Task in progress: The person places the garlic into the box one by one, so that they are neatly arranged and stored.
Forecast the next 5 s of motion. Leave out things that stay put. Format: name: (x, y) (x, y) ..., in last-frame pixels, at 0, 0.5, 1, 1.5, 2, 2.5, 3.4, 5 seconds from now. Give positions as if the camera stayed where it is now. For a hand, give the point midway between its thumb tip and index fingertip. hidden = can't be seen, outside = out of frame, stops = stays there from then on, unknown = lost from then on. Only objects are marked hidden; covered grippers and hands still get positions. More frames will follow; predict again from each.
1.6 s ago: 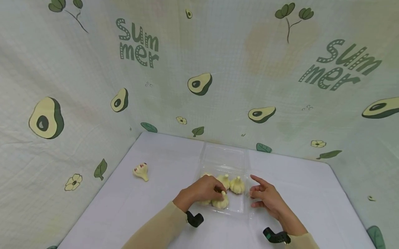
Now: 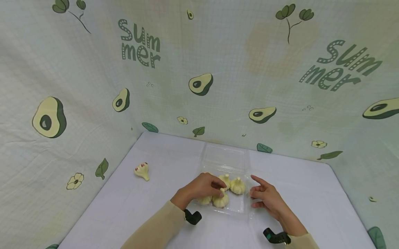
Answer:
left hand: (227, 195) (227, 189) (216, 179) (188, 164) (166, 159) (150, 159) (142, 166) (147, 161)

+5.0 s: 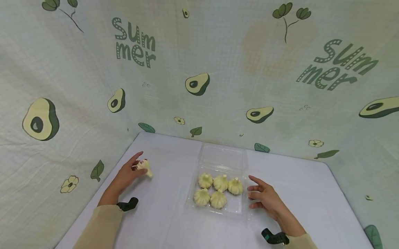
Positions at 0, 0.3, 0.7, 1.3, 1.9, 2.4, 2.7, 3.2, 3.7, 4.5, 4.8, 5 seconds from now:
garlic bulb with purple marks: (144, 167) (146, 163) (149, 161) (154, 161) (158, 164) (158, 164) (159, 166) (166, 168) (171, 167) (175, 167) (177, 169) (178, 169)
left hand: (143, 162) (147, 159) (151, 159) (154, 162) (158, 164) (160, 167) (161, 168) (169, 169) (173, 166) (177, 164) stops

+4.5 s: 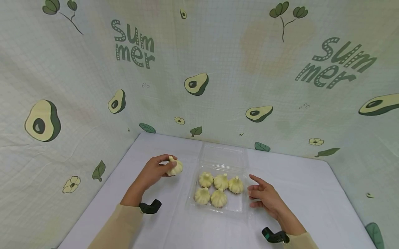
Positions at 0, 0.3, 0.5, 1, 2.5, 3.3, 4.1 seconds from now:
garlic bulb with purple marks: (175, 167) (176, 168) (178, 168) (181, 168) (200, 174) (215, 180) (233, 190)
left hand: (177, 164) (178, 165) (179, 165) (183, 165) (203, 169) (218, 175) (237, 188)

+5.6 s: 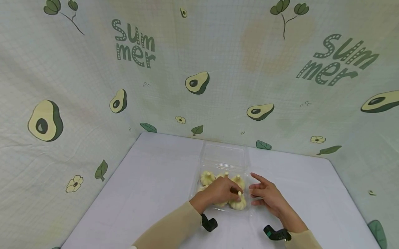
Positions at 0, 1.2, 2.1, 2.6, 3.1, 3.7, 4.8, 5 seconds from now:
left hand: (244, 201) (247, 197) (219, 170) (198, 166) (196, 172) (198, 175) (199, 179) (199, 179)

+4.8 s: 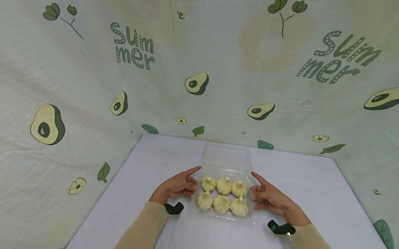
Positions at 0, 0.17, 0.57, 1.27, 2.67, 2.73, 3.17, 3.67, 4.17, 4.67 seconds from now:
left hand: (200, 180) (200, 180) (200, 180) (200, 178) (200, 177) (200, 177) (200, 178) (200, 178) (197, 176) (196, 170)

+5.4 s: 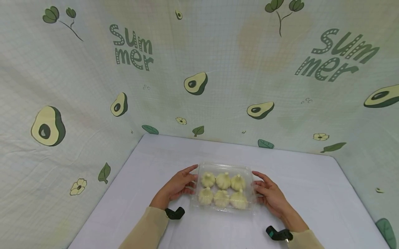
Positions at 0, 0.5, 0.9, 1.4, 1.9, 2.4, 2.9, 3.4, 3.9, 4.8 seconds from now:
white garlic bulb: (222, 199) (223, 198) (222, 196) (219, 193) (218, 188) (218, 189) (218, 189) (218, 189) (218, 189) (221, 187)
garlic bulb with purple marks: (239, 200) (240, 200) (239, 198) (236, 194) (234, 190) (235, 190) (235, 190) (234, 191) (234, 191) (237, 188)
clear plastic clamshell box: (223, 187) (224, 188) (223, 186) (221, 183) (219, 179) (220, 180) (219, 180) (219, 180) (219, 179) (222, 177)
left hand: (198, 172) (200, 173) (200, 171) (198, 169) (196, 166) (195, 168) (191, 191) (194, 200) (195, 199) (197, 194)
right hand: (256, 182) (256, 182) (255, 187) (253, 198) (250, 205) (248, 205) (248, 205) (248, 206) (247, 206) (252, 201)

